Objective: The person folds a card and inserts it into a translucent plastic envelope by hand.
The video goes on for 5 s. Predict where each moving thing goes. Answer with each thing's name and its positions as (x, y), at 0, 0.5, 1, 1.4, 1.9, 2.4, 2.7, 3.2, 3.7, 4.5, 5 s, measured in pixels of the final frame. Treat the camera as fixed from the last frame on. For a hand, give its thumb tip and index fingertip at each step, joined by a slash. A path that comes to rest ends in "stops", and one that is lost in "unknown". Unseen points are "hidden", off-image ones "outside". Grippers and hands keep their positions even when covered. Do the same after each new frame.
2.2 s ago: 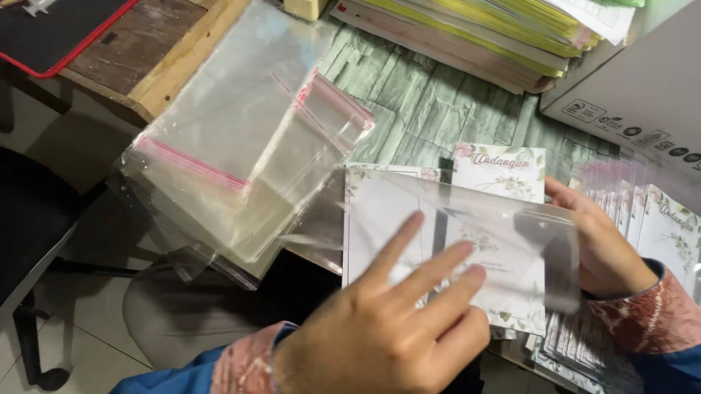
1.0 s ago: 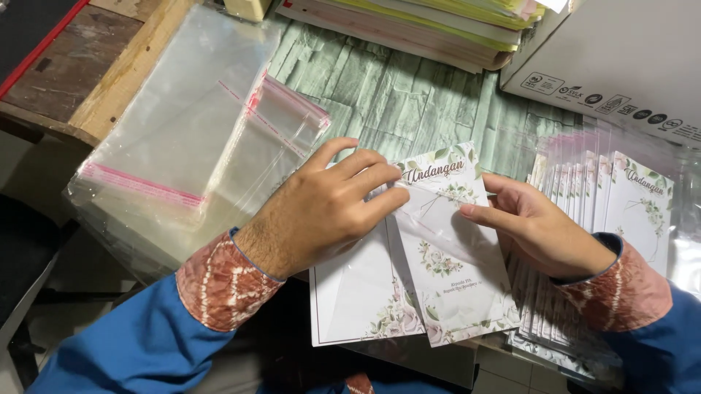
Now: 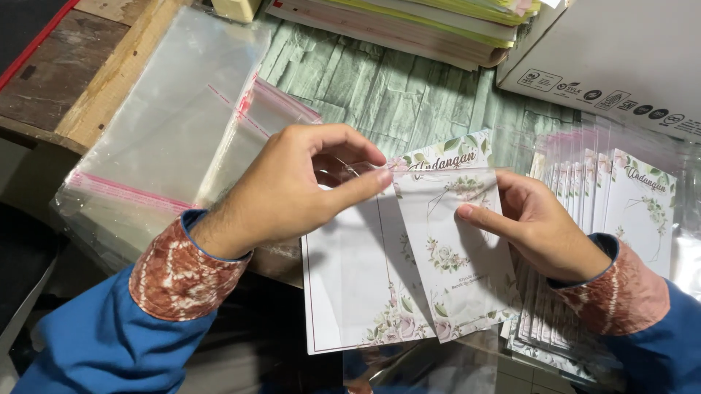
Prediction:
folded floral invitation card: (456, 235) (453, 241) (473, 198) (534, 137) (530, 135) (523, 140) (526, 133) (529, 136) (532, 128) (474, 172) (464, 169)
clear plastic envelope: (422, 279) (409, 285) (404, 292) (372, 298) (363, 304) (370, 304) (372, 304) (388, 317) (407, 317) (442, 286) (400, 261)
left hand: (386, 181)/(382, 170) (384, 181)/(386, 180) (372, 175)/(371, 171) (378, 190)/(378, 188) (387, 194)/(392, 189) (394, 214)/(397, 198) (395, 216)/(397, 199) (417, 223)/(411, 214) (427, 228)/(428, 216) (454, 201)/(435, 154) (424, 199)/(412, 146)
right hand: (462, 215)/(453, 193) (457, 225)/(443, 187) (519, 159)/(517, 172) (559, 132)/(585, 141) (557, 132)/(573, 128) (545, 137)/(559, 126) (551, 134)/(562, 117) (553, 117)/(555, 82) (554, 113)/(557, 80) (495, 162)/(527, 163) (491, 179)/(506, 179)

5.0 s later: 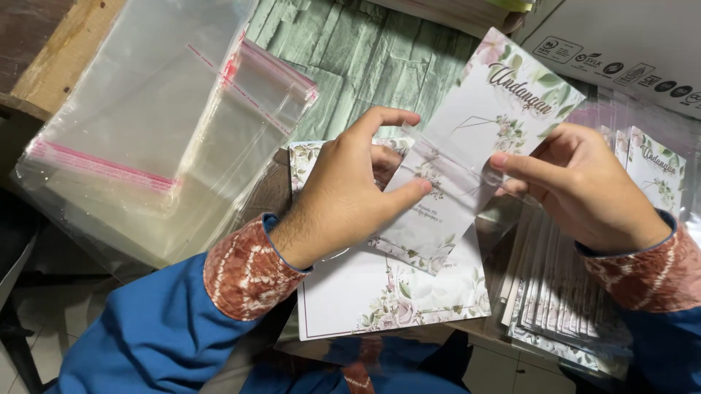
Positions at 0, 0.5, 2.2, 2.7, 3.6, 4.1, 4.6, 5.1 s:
folded floral invitation card: (473, 153) (415, 210) (451, 236) (597, 276) outside outside outside hidden
clear plastic envelope: (400, 252) (411, 219) (452, 220) (597, 263) outside outside outside hidden
stack of unfolded floral invitation cards: (386, 252) (386, 252) (386, 252) (386, 252) (386, 252) (386, 252) (386, 252) (382, 272)
left hand: (429, 186)/(417, 126) (435, 185)/(426, 124) (497, 90)/(482, 14) unknown
right hand: (501, 164)/(517, 165) (512, 144)/(496, 131) unknown

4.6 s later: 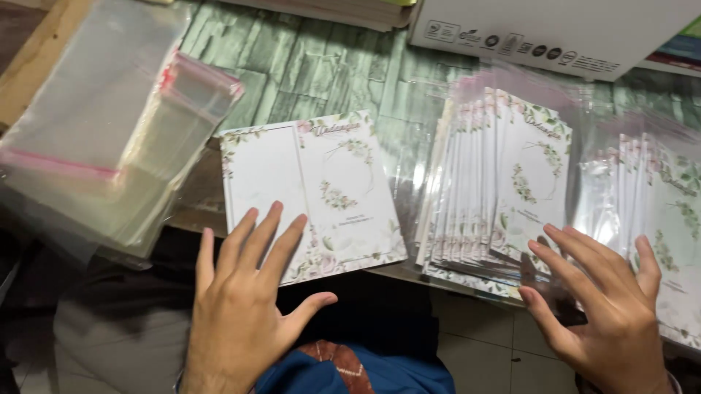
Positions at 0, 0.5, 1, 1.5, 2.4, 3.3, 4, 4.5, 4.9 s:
stack of unfolded floral invitation cards: (312, 197) (291, 202) (282, 247) (301, 258) (316, 212) (245, 217) (259, 151) (247, 177) (247, 177)
left hand: (335, 299)/(303, 220) (277, 276)/(279, 259) (229, 328)/(244, 314) (255, 306)/(248, 270) (243, 241)/(227, 214) (235, 250)/(219, 227) (274, 197)/(226, 163) (332, 239)/(328, 234) (312, 233)/(315, 235)
right hand: (524, 291)/(534, 250) (511, 269)/(523, 240) (376, 266)/(372, 227) (365, 292)/(380, 229) (376, 220)/(400, 189) (378, 218)/(396, 158) (380, 138)/(357, 76) (372, 76)/(361, 57) (388, 63)/(380, 58)

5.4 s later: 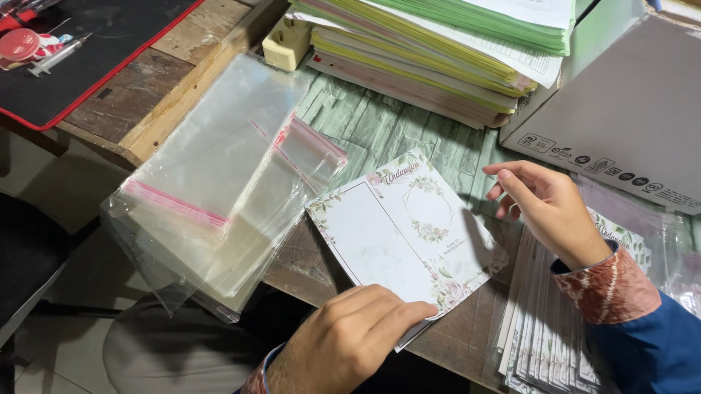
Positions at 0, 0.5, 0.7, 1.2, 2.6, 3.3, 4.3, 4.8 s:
single floral invitation card: (405, 241) (407, 217) (408, 203) (463, 135) (466, 359) (462, 379) outside outside
left hand: (414, 322)/(430, 306) (403, 279)/(398, 265) (391, 276)/(385, 279) (459, 320)/(411, 242) (469, 357)/(453, 316) (451, 366)/(442, 325) (438, 370)/(433, 352) (440, 370)/(440, 352)
right hand: (502, 172)/(485, 173) (497, 169)/(478, 179) (515, 157)/(485, 176) (559, 205)/(556, 180) (479, 341)/(484, 314) (479, 329)/(477, 308) (466, 359)/(466, 345) (464, 356)/(454, 349)

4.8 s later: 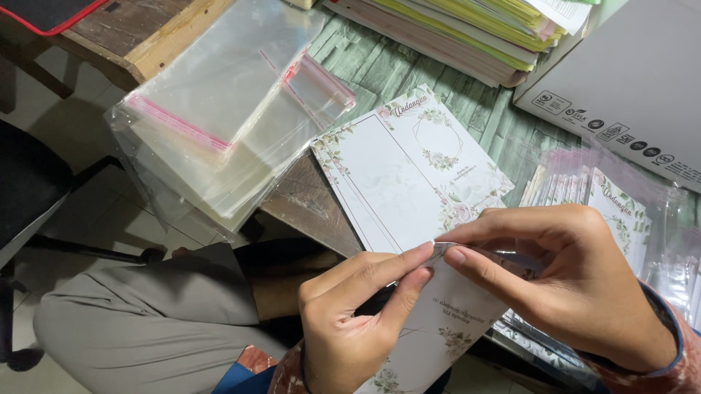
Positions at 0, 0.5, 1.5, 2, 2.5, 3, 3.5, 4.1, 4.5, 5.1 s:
single floral invitation card: (444, 323) (458, 276) (492, 234) (516, 216) (516, 217) (476, 223) (449, 220) (438, 222) (429, 195) (414, 185)
left hand: (425, 268)/(428, 248) (415, 281)/(417, 243) (415, 262)/(411, 234) (406, 254)/(405, 234) (402, 253)/(401, 232) (378, 241)/(378, 225) (361, 228)/(368, 218) (363, 217)/(374, 202) (360, 177)/(375, 159) (346, 166)/(367, 149)
right hand: (452, 256)/(441, 255) (520, 200)/(523, 199) (588, 149)/(591, 137) (627, 131)/(616, 129) (626, 127)/(616, 125) (555, 141)/(561, 132) (528, 157)/(534, 152) (499, 165)/(500, 168) (503, 162)/(509, 160) (487, 171)/(474, 154)

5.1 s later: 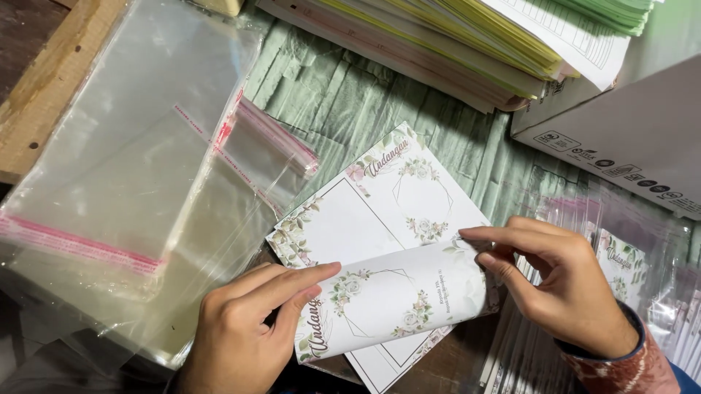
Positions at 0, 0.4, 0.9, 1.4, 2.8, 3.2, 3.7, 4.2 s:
single floral invitation card: (396, 298) (401, 295) (400, 286) (402, 287) (399, 290) (398, 286) (395, 283) (393, 278)
left hand: (311, 283)/(336, 268) (314, 277)/(339, 259) (314, 271)/(345, 253) (315, 270)/(345, 254) (300, 274)/(345, 252) (304, 270)/(342, 249) (289, 284)/(343, 247) (344, 260)/(349, 258)
right hand: (480, 257)/(465, 233) (480, 255)/(465, 239) (478, 249)/(451, 229) (485, 255)/(451, 232) (482, 254)/(451, 233) (480, 251)/(447, 231) (491, 255)/(437, 233) (476, 260)/(430, 237)

